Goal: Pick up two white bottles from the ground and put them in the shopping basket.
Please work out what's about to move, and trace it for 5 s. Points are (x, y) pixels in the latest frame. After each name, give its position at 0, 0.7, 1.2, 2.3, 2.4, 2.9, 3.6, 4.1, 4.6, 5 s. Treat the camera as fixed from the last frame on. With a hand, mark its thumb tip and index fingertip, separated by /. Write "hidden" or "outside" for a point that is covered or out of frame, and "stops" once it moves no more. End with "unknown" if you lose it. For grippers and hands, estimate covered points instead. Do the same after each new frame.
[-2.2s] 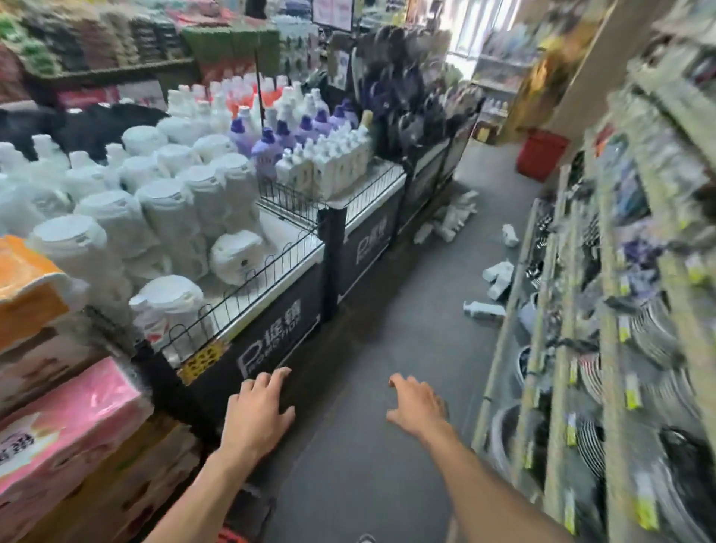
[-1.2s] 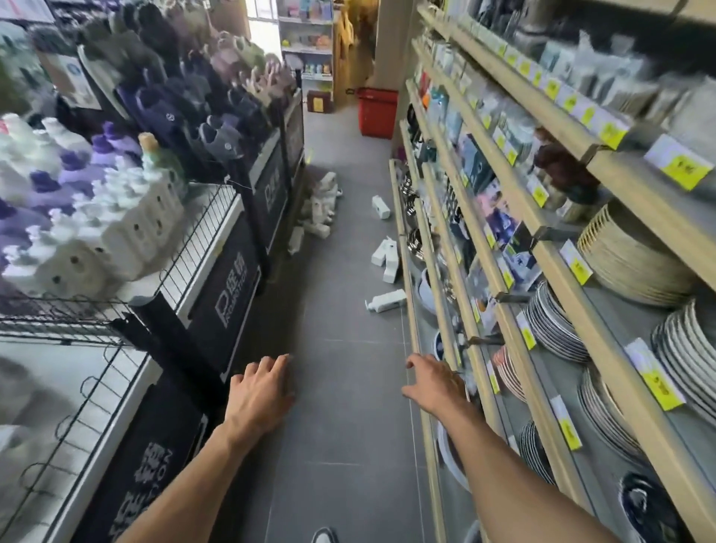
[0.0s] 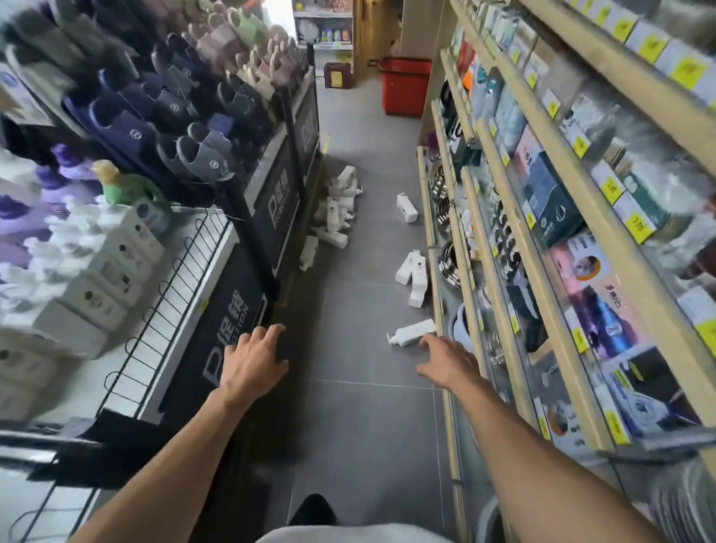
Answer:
white pump bottle: (413, 333) (413, 333) (413, 333) (413, 333) (413, 333) (413, 333) (413, 333) (415, 332) (406, 303) (415, 240)
white pump bottle: (420, 274) (420, 274) (420, 274) (420, 274) (420, 274) (420, 274) (420, 274) (419, 274) (401, 263) (383, 218)
left hand: (287, 359)/(281, 322) (287, 255)/(287, 231) (329, 231)/(330, 211) (372, 177)/(378, 167) (375, 172)/(382, 163) (384, 221)/(389, 218) (412, 268)/(407, 271) (423, 274)/(421, 275) (403, 264)/(397, 262) (385, 223)/(380, 210)
right hand: (422, 368)/(420, 346) (395, 273)/(399, 262) (415, 252)/(420, 242) (424, 210)/(430, 208) (418, 205)/(427, 204) (402, 248)/(409, 252) (407, 312)/(421, 317) (404, 326)/(421, 338) (399, 297)/(409, 309) (407, 239)/(421, 244)

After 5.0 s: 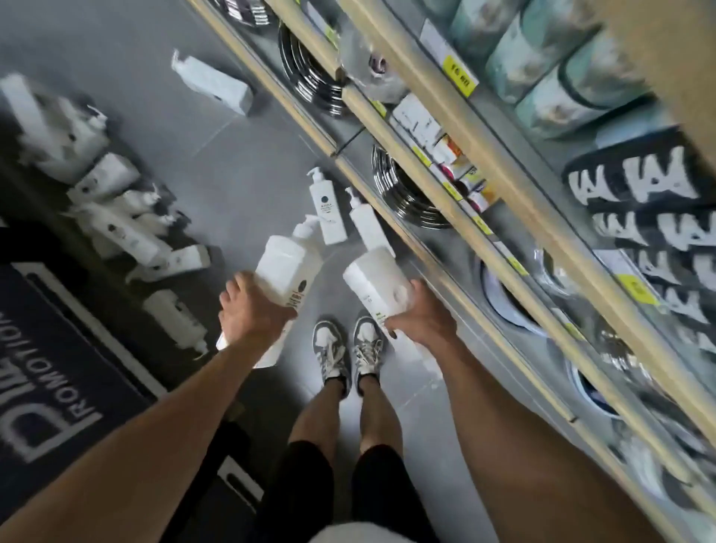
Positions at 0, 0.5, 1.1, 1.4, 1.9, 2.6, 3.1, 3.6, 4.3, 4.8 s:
white pump bottle: (388, 300) (455, 385) outside outside outside outside outside outside outside outside
white pump bottle: (275, 293) (208, 325) (310, 369) (468, 493) outside outside outside outside outside outside
left hand: (299, 316)/(252, 285) (257, 366)/(164, 300) (294, 455)/(274, 342) outside/(468, 438) outside outside outside outside outside outside
right hand: (382, 327)/(405, 295) (445, 435)/(491, 359) outside outside outside outside outside outside outside outside

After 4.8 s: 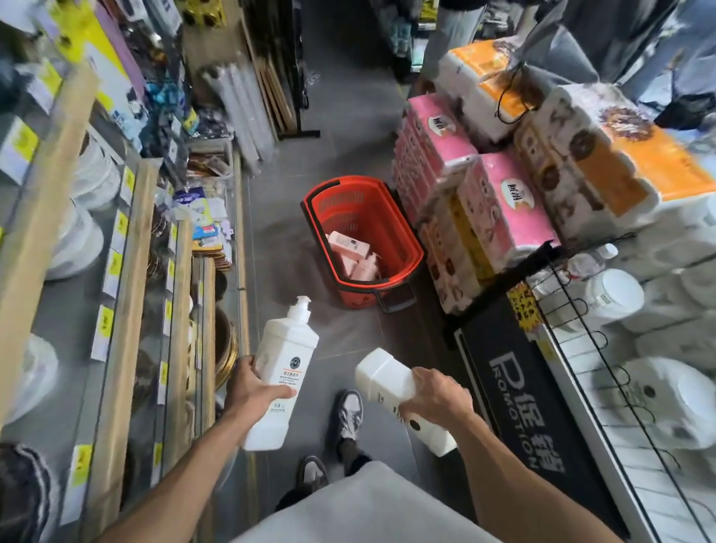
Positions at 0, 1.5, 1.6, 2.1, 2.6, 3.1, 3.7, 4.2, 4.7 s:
white pump bottle: (404, 401) (367, 287) (364, 286) (355, 275) (342, 287) (364, 288) (372, 304) (370, 297) (371, 290)
white pump bottle: (280, 381) (266, 235) (270, 231) (286, 209) (322, 226) (339, 233) (331, 260) (340, 253) (337, 255)
left hand: (292, 397)/(262, 365) (272, 215)/(252, 200) (275, 208)/(256, 193) (295, 186)/(283, 168) (321, 207)/(326, 192) (341, 211)/(354, 209) (338, 237)/(350, 242) (351, 236)/(365, 236) (357, 207)/(372, 206)
right hand: (404, 414)/(416, 393) (345, 231)/(357, 234) (344, 226)/(355, 231) (347, 207)/(359, 218) (341, 224)/(352, 235) (368, 232)/(372, 250) (373, 261)/(383, 275) (375, 258)/(381, 263) (376, 205)/(380, 213)

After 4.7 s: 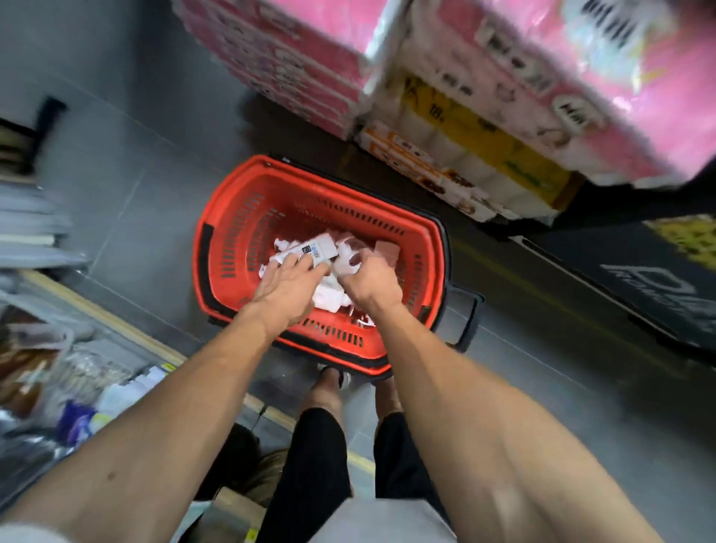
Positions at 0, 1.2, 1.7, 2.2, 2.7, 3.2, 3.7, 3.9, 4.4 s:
left hand: (309, 297)/(324, 266) (565, 495)/(644, 461) outside outside outside outside outside outside outside
right hand: (336, 271)/(348, 263) outside outside outside outside outside outside outside outside

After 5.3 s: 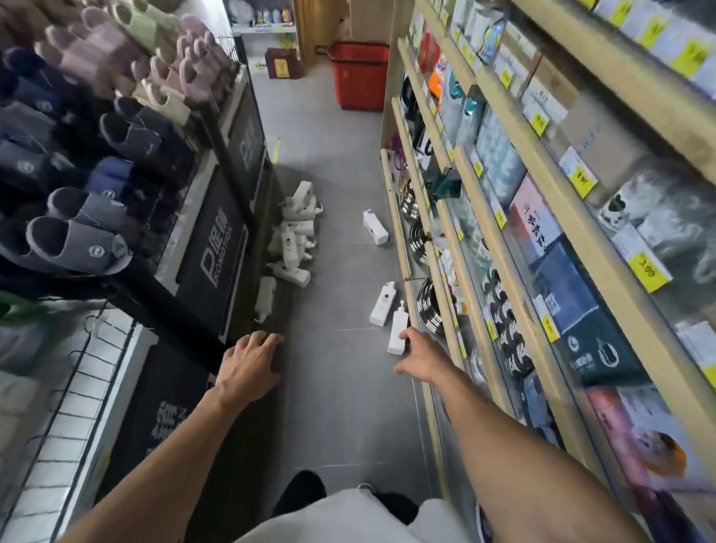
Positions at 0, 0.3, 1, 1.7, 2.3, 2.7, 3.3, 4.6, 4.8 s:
white pump bottle: (383, 305) (383, 305) (383, 305) (383, 305) (383, 305) (376, 301) (308, 218) (256, 287) (251, 340)
white pump bottle: (398, 331) (398, 331) (398, 331) (398, 331) (398, 329) (394, 323) (373, 223) (290, 222) (264, 252)
left hand: (278, 376)/(281, 334) (286, 328)/(284, 296) (314, 252)/(321, 233) (357, 262)/(358, 255) (386, 308)/(374, 296) (379, 301)/(369, 296) (315, 212)/(300, 211) (260, 263)/(233, 288) (252, 316)/(228, 346)
right hand: (394, 372)/(401, 337) (385, 327)/(391, 301) (387, 272)/(400, 261) (388, 273)/(396, 270) (387, 327)/(404, 329) (385, 321)/(399, 319) (364, 222)/(378, 215) (293, 224)/(280, 211) (271, 253)/(251, 245)

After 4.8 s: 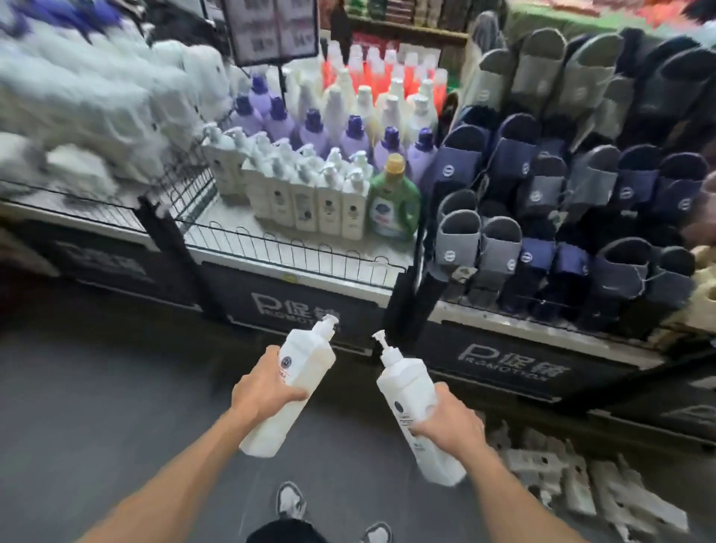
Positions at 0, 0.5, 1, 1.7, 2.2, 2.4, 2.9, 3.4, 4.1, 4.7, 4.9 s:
white pump bottle: (289, 390) (138, 377) (33, 371) outside outside outside outside outside outside outside outside
white pump bottle: (421, 418) (278, 340) (163, 293) (47, 250) outside outside outside outside outside outside outside
left hand: (308, 394)/(284, 366) (159, 373)/(128, 354) (54, 360)/(8, 363) outside outside outside outside outside outside outside outside
right hand: (410, 428)/(431, 402) (274, 353)/(282, 323) (164, 307)/(161, 279) (45, 260)/(37, 241) outside outside outside outside outside outside outside

